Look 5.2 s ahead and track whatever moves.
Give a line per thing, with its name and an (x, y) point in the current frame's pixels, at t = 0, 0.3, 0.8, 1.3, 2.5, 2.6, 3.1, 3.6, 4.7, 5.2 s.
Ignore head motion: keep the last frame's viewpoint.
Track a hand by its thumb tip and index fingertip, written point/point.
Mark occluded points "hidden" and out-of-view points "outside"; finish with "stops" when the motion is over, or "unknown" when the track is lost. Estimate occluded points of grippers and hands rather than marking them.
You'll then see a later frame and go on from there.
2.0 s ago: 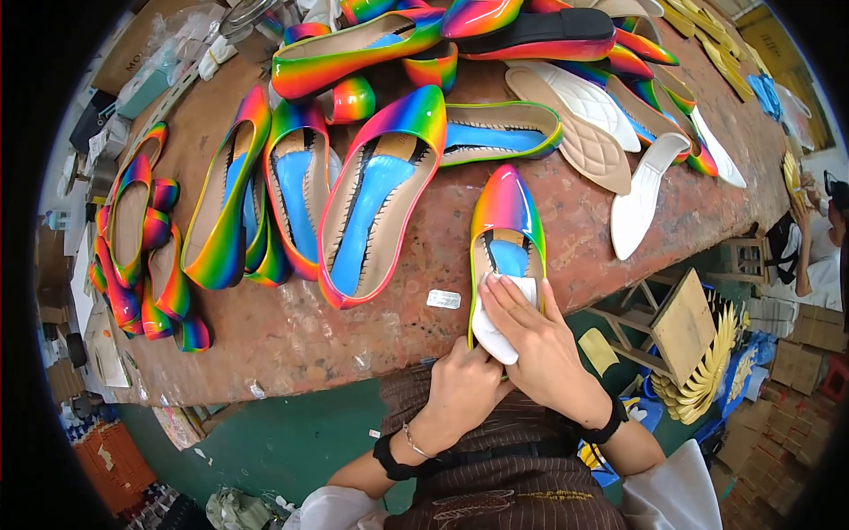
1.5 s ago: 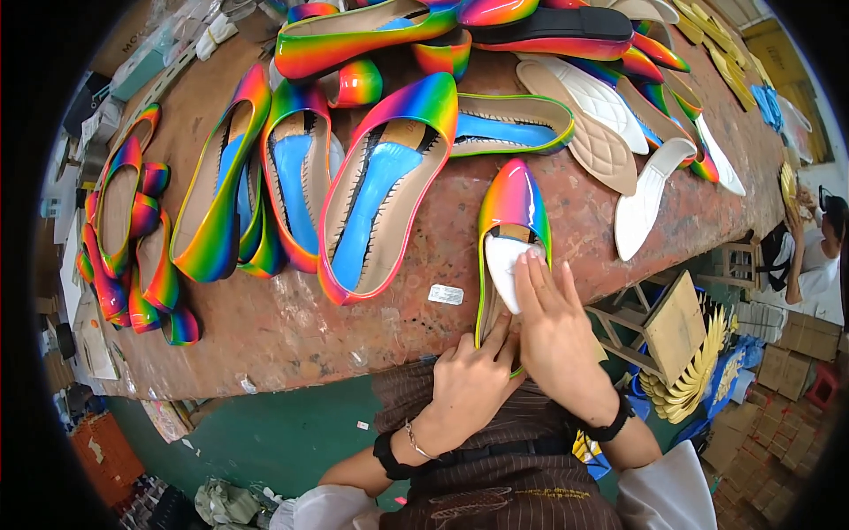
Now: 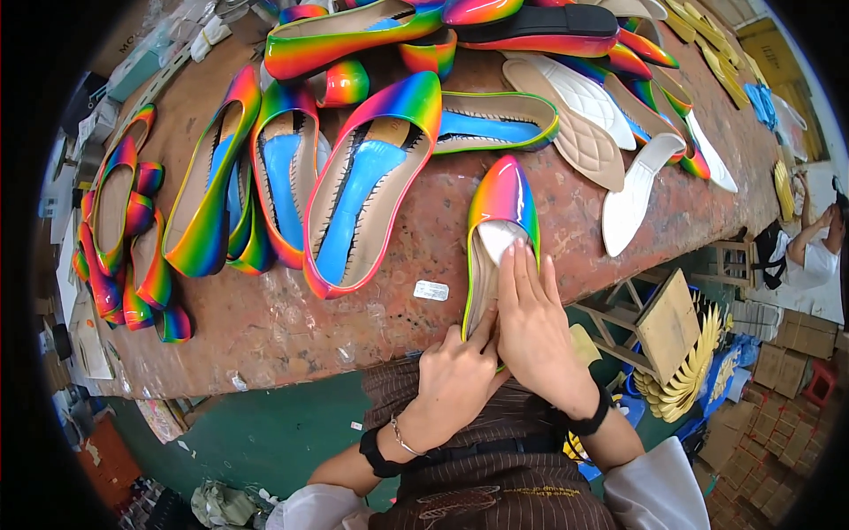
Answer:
rainbow flat shoe with yellow-green trim: (501, 249) (498, 244) (485, 245) (95, 243) (161, 150) stops
rainbow flat shoe with green trim: (494, 123) (494, 123) (494, 123) (494, 123) (421, 212) (437, 212) (456, 196) (456, 196) (392, 294) (395, 294)
rainbow flat shoe with pink trim: (370, 185) (370, 185) (370, 185) (370, 185) (317, 135) stops
beige insole with white underside: (495, 272) (487, 266) (476, 297) hidden (159, 146) stops
beige quilted insole: (570, 129) (570, 129) (570, 129) (535, 103) (634, 127) (642, 124) (699, 194) (713, 221) (475, 282) (413, 296)
white and beige quilted insole: (637, 193) (637, 193) (637, 193) (637, 193) (608, 237) (603, 223) (703, 184) (737, 151) (600, 215) (600, 215)
white and beige quilted insole: (586, 99) (586, 99) (586, 99) (571, 100) (601, 39) (588, 38) (559, 74) (526, 78) stops
left hand: (500, 368)/(497, 335) (502, 364)/(494, 342) (498, 362)/(499, 328) (107, 351)/(84, 320) (408, 189)/(367, 125) (455, 169)/(411, 82) (499, 94)/(510, 83) (626, 271)/(617, 215) (376, 361)/(300, 300) (386, 380)/(272, 333)
right hand: (509, 305)/(513, 249) (503, 291)/(507, 235) (480, 253)/(484, 227) (557, 122)/(567, 110) (642, 154)/(630, 148) (658, 180)/(632, 153) (759, 164)/(740, 155) (753, 186)/(736, 160) (435, 345)/(412, 322) (384, 353)/(364, 336)

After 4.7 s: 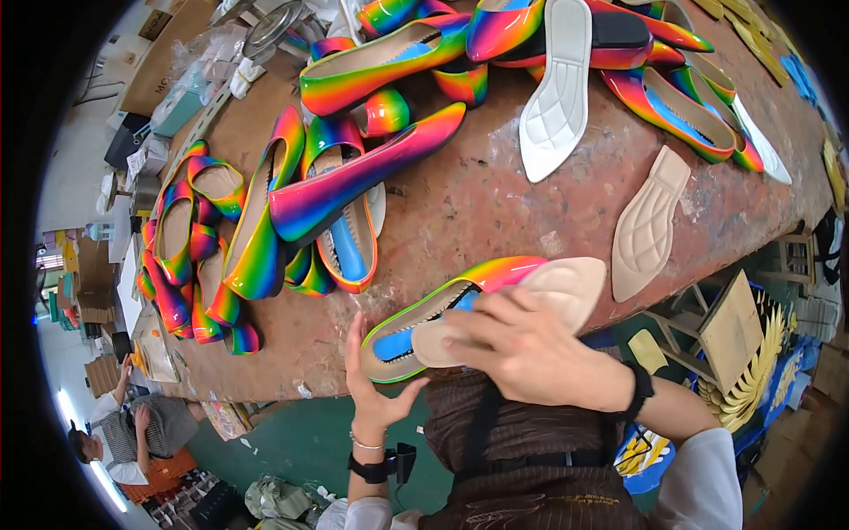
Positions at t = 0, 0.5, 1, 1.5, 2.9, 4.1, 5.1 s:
rainbow flat shoe with green trim: (444, 315) (456, 321) (463, 322) (471, 293) (469, 273) (162, 294) (162, 294)
rainbow flat shoe with orange-yellow trim: (507, 23) (507, 23) (507, 23) (507, 23) (507, 23) (499, 16) (486, 305)
beige quilted insole: (517, 307) (480, 325) (495, 321) (474, 278) (470, 295) (158, 298) (158, 298)
white and beige quilted insole: (649, 225) (649, 225) (649, 225) (649, 225) (649, 225) (687, 323) (530, 317)
left hand: (431, 376)/(357, 323) (439, 394)/(332, 353) (400, 367)/(389, 336) (479, 385)/(458, 347) (508, 393)/(497, 375) (535, 54)/outside (393, 365)/(387, 356)
right hand: (483, 364)/(461, 344) (438, 370)/(420, 354) (421, 380)/(393, 362) (474, 261)/(472, 223) (455, 289)/(452, 258) (724, 279)/(692, 256) (487, 367)/(470, 345)

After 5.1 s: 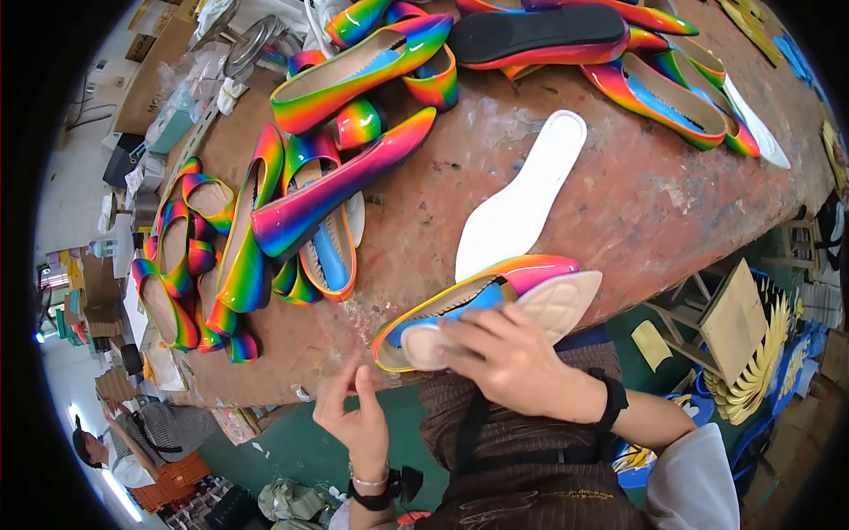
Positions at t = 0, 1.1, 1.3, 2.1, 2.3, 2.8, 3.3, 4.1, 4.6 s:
rainbow flat shoe with orange-yellow trim: (467, 307) (475, 310) (481, 311) (507, 279) (507, 279) (508, 284) (515, 280) (148, 275) (147, 251)
white and beige quilted insole: (511, 318) (494, 315) (496, 310) (493, 333) (500, 319) (496, 304) (496, 311) (141, 279) hidden
white and beige quilted insole: (521, 196) (521, 196) (521, 196) (521, 196) (521, 196) (521, 196) (521, 196) (498, 200) (635, 290)
left hand: (378, 369)/(374, 360) (421, 371)/(372, 303) (399, 343)/(398, 337) (489, 304)/(474, 291) (479, 306)/(463, 287) (523, 369)/(456, 319) (521, 364)/(465, 320) (162, 324)/(136, 319) (338, 155)/(317, 138)
right hand: (466, 370)/(448, 348) (428, 368)/(402, 345) (434, 365)/(409, 344) (512, 342)/(510, 319) (507, 342)/(498, 318) (501, 312)/(494, 260) (505, 279)/(510, 246) (499, 197)/(544, 118) (627, 291)/(625, 236)

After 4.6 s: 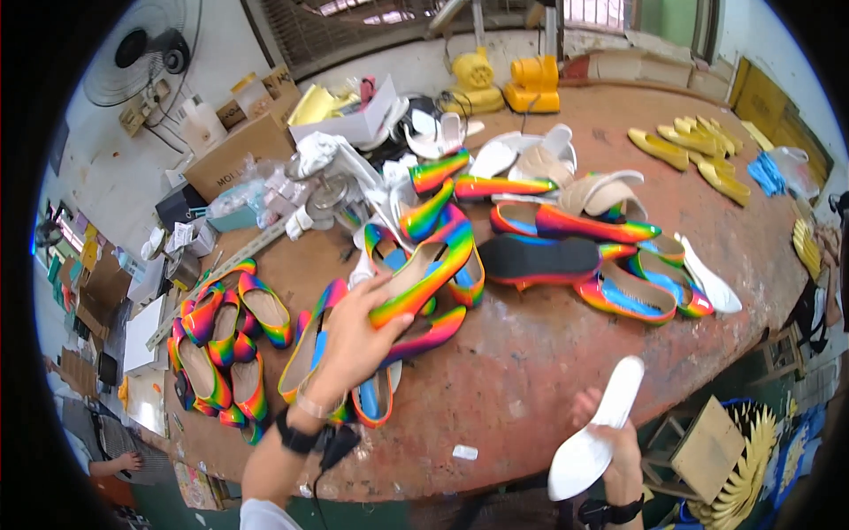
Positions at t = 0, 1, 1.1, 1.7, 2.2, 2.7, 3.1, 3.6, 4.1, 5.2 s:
rainbow flat shoe with green trim: (424, 274) (448, 448) (448, 449) (454, 453) (470, 436) (489, 436) (485, 433) (485, 432) (498, 422) (497, 421)
white and beige quilted insole: (597, 431) (469, 452) (465, 453) (473, 453) (469, 429) (487, 434) (481, 445) (483, 455) (486, 442) (487, 440)
left hand: (405, 323)/(391, 306) (434, 503)/(353, 457) (435, 504)/(352, 459) (407, 482)/(397, 455) (452, 490)/(428, 456) (476, 436)/(457, 436) (497, 468)/(446, 425) (510, 499)/(464, 445) (509, 493)/(452, 444) (506, 490)/(461, 439)
right hand: (589, 431)/(592, 394) (426, 488)/(414, 478) (426, 488)/(416, 476) (423, 494)/(402, 479) (475, 442)/(477, 419) (495, 434)/(518, 415) (486, 415)/(490, 390) (483, 432)/(477, 400) (477, 450)/(491, 411) (501, 447)/(493, 415)

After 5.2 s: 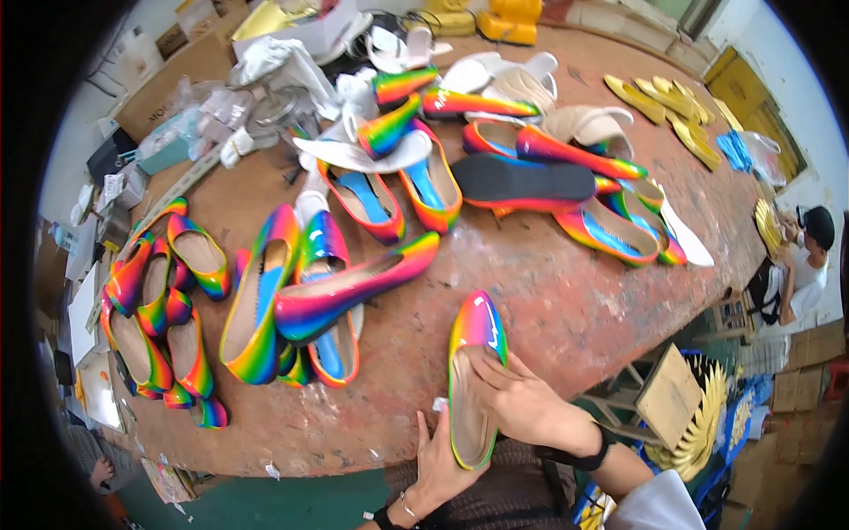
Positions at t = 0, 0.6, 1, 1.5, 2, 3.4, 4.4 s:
rainbow flat shoe with green trim: (475, 378) (417, 396) (440, 374) (311, 370) (175, 345) (158, 342) (145, 409)
white and beige quilted insole: (470, 401) (400, 415) hidden hidden hidden hidden hidden
white cloth rag: (269, 61) (269, 61) (285, 69) (293, 40) (297, 91) (186, 308) (255, 237)
left hand: (490, 452)/(440, 402) (438, 445)/(428, 417) (422, 409)/(428, 375) (298, 481)/(299, 427) (215, 391)/(170, 339) (210, 393)/(172, 315) (153, 411)/(155, 394)
right hand: (485, 408)/(473, 372) (302, 62)/(312, 47) (285, 88)/(298, 70) (281, 36)/(291, 24) (304, 84)/(296, 82) (182, 306)/(153, 297) (232, 157)/(214, 146)

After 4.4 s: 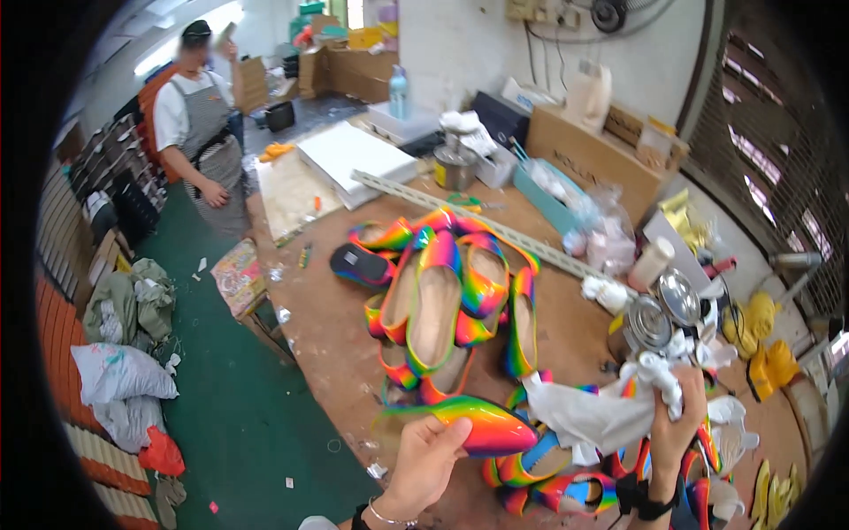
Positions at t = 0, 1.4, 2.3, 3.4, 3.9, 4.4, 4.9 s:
rainbow flat shoe with green trim: (467, 424) (300, 250) stops
rainbow flat shoe with black sole: (676, 502) (676, 502) (676, 502) (676, 502) (670, 497) outside outside
white cloth rag: (600, 408) (581, 424) (680, 282) (680, 282) (680, 282) (680, 282) hidden
left hand: (459, 422)/(474, 416) (350, 370)/(345, 348) (450, 478)/(450, 448) outside/(642, 516) outside/(694, 526) outside/(466, 528) outside/(496, 507)
right hand: (661, 390)/(667, 378) (586, 471)/(612, 444) (661, 381)/(663, 377) outside outside outside outside

